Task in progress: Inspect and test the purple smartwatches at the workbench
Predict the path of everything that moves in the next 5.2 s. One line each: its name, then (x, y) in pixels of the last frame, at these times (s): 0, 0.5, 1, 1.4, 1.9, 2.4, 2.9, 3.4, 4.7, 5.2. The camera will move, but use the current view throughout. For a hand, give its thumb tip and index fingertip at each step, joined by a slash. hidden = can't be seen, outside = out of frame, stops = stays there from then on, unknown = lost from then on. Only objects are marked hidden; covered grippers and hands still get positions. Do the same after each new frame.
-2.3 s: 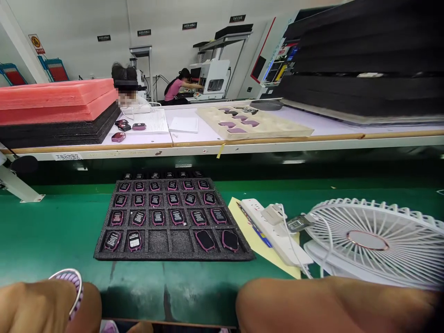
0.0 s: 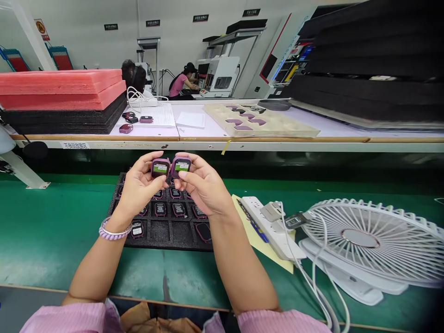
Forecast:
purple smartwatch: (160, 168) (164, 169) (162, 168) (156, 147) (149, 116) (146, 93) (145, 109) (147, 124) hidden hidden
purple smartwatch: (182, 167) (185, 167) (182, 166) (186, 147) (186, 109) (195, 96) (195, 113) (188, 130) (283, 118) (231, 179)
left hand: (169, 177)/(162, 153) (166, 173)/(164, 155) (163, 176)/(162, 155) (156, 154)/(155, 129) (161, 135)/(148, 97) (161, 117)/(148, 62) (165, 129)/(148, 88) (159, 141)/(148, 104) unknown
right hand: (176, 173)/(176, 156) (176, 170)/(180, 157) (176, 175)/(178, 156) (195, 134)/(182, 134) (190, 124)/(182, 92) (191, 118)/(185, 73) (187, 135)/(183, 91) (188, 134)/(179, 108) (288, 115)/(246, 108) unknown

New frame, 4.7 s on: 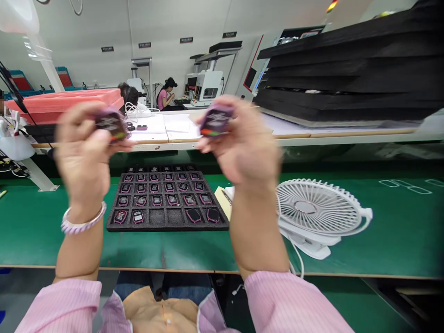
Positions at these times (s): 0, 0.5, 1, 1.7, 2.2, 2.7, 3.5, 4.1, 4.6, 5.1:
purple smartwatch: hidden hidden (136, 177) (160, 214) (157, 216) stops
purple smartwatch: (216, 121) (197, 158) (182, 187) (177, 211) (178, 215) stops
purple smartwatch: (194, 216) (194, 216) (194, 216) (194, 216) (194, 216) (194, 216) (199, 215) (167, 175) (147, 162) (148, 162)
purple smartwatch: (214, 215) (214, 215) (214, 215) (214, 215) (214, 215) (214, 215) (213, 215) (203, 191) (153, 156) (157, 157)

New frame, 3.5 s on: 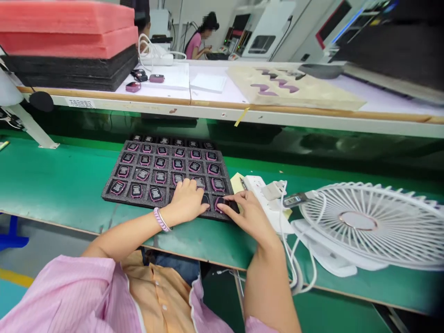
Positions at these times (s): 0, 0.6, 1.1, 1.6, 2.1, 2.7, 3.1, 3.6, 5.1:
purple smartwatch: (204, 200) (175, 149) (149, 128) (151, 128) (151, 127) (154, 126) (152, 126) (152, 125) (162, 126)
purple smartwatch: (222, 205) (222, 178) (160, 120) (165, 121) (165, 121) (169, 119) (169, 117) (172, 116) (184, 122)
left hand: (206, 204)/(198, 194) (184, 152)/(183, 144) (157, 134)/(157, 117) (162, 131)/(159, 114) (164, 129)/(159, 114) (166, 130)/(165, 116) (162, 130)/(162, 113) (162, 132)/(161, 112) (165, 129)/(165, 116)
right hand: (218, 201)/(221, 199) (213, 175)/(210, 176) (170, 129)/(168, 116) (171, 130)/(168, 118) (172, 130)/(169, 118) (175, 132)/(171, 117) (177, 130)/(171, 115) (178, 130)/(174, 114) (181, 126)/(181, 119)

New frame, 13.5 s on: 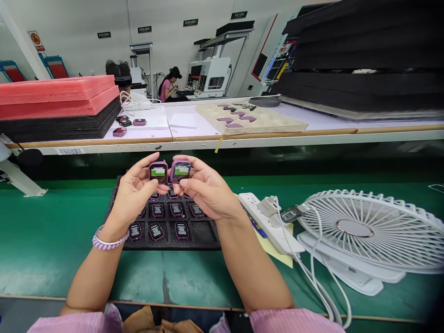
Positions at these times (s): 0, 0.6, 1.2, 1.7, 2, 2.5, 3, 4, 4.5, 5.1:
purple smartwatch: (158, 173) (160, 175) (157, 166) (155, 84) (152, 84) (147, 92) (147, 98) hidden hidden (174, 220)
purple smartwatch: (181, 171) (182, 172) (176, 166) (195, 76) (192, 78) (187, 88) (189, 94) (204, 110) (209, 190) (211, 231)
left hand: (162, 179)/(159, 154) (162, 178)/(162, 156) (156, 171)/(157, 146) (178, 106)/(161, 48) (173, 104)/(155, 47) (170, 113)/(150, 58) (172, 113)/(150, 66) unknown
right hand: (177, 184)/(174, 160) (174, 181)/(173, 162) (183, 152)/(169, 151) (195, 72)/(183, 54) (187, 102)/(181, 54) (191, 122)/(177, 64) (187, 100)/(174, 71) (229, 91)/(199, 80) unknown

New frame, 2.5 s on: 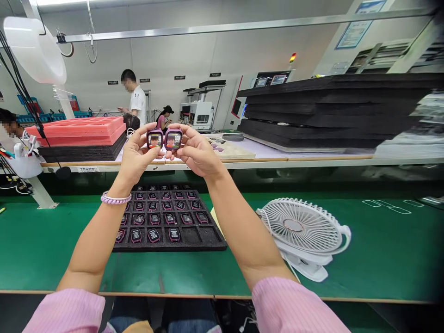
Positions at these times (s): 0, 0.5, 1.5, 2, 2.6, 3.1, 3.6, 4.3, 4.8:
purple smartwatch: (155, 140) (155, 142) hidden hidden (169, 215) (191, 233) stops
purple smartwatch: (173, 140) (173, 142) (179, 150) (187, 189) (194, 223) (208, 236) (214, 237) stops
black foam compartment tray: (163, 217) (163, 217) (163, 217) (163, 217) (163, 217) (163, 217) (163, 217) (144, 251) hidden
white power strip: (246, 233) (246, 233) (246, 233) (246, 233) (246, 233) (246, 233) (246, 233) (246, 233) (218, 256)
yellow paper pad: (214, 216) (214, 216) (214, 216) (214, 216) (214, 216) (214, 216) (214, 216) (175, 239) (157, 265)
blue pen: (229, 225) (229, 225) (229, 225) (229, 225) (229, 225) (229, 225) (229, 225) (229, 225) (185, 292)
right hand: (175, 154)/(168, 129) (172, 146)/(167, 132) (184, 146)/(178, 138) unknown

